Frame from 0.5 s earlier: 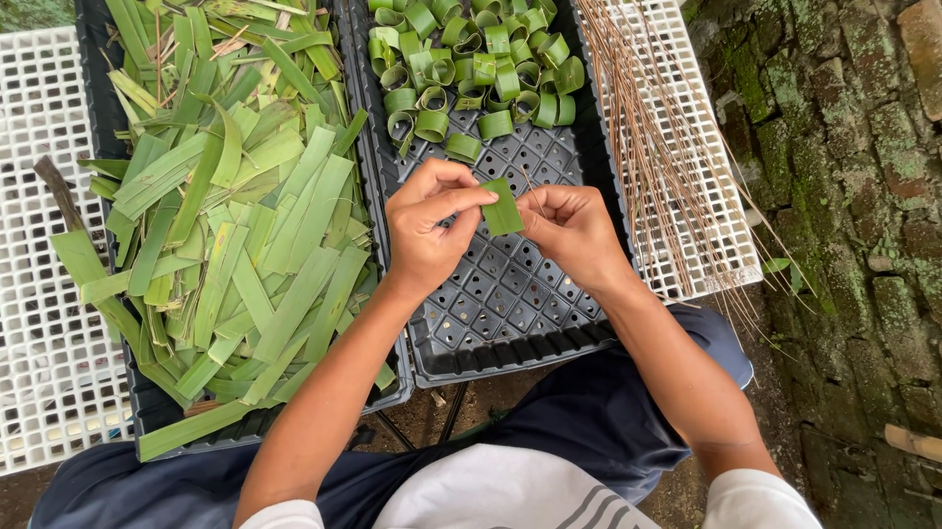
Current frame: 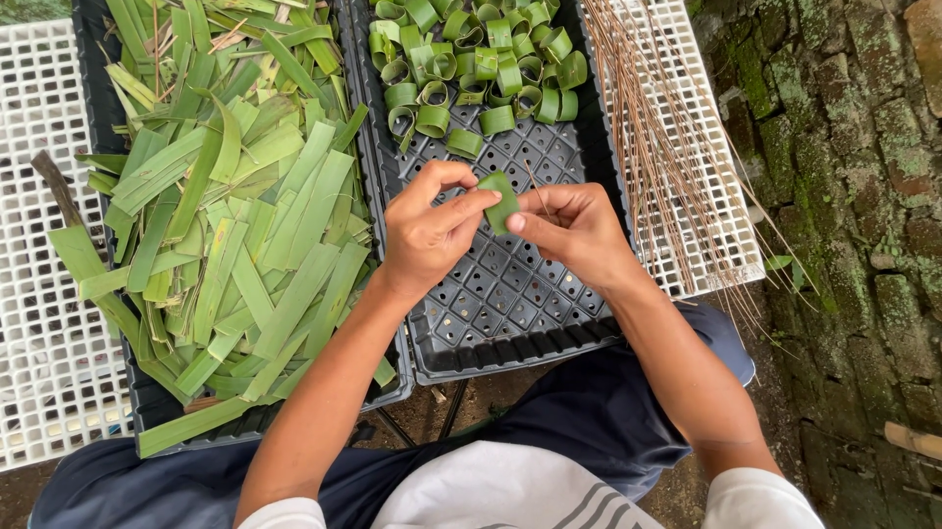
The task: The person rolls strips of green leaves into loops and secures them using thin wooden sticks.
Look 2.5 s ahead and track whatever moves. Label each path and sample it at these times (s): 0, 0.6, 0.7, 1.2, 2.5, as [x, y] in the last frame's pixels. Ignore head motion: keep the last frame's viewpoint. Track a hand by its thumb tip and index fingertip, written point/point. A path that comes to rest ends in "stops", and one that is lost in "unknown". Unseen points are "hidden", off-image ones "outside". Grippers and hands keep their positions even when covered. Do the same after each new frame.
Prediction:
green leaf loop: [499, 203] [509, 186] [509, 191] [511, 193] [486, 190]
thin wooden stick: [539, 197] [550, 185] [542, 200] [541, 214] [586, 195]
left hand: [478, 188]/[496, 200] [509, 210]/[507, 218] [505, 211]/[504, 219] [518, 215]/[518, 208] [500, 204]/[505, 196]
right hand: [517, 218]/[507, 212] [518, 211]/[522, 213] [511, 215]/[517, 215] [510, 215]/[515, 214] [597, 213]/[570, 169]

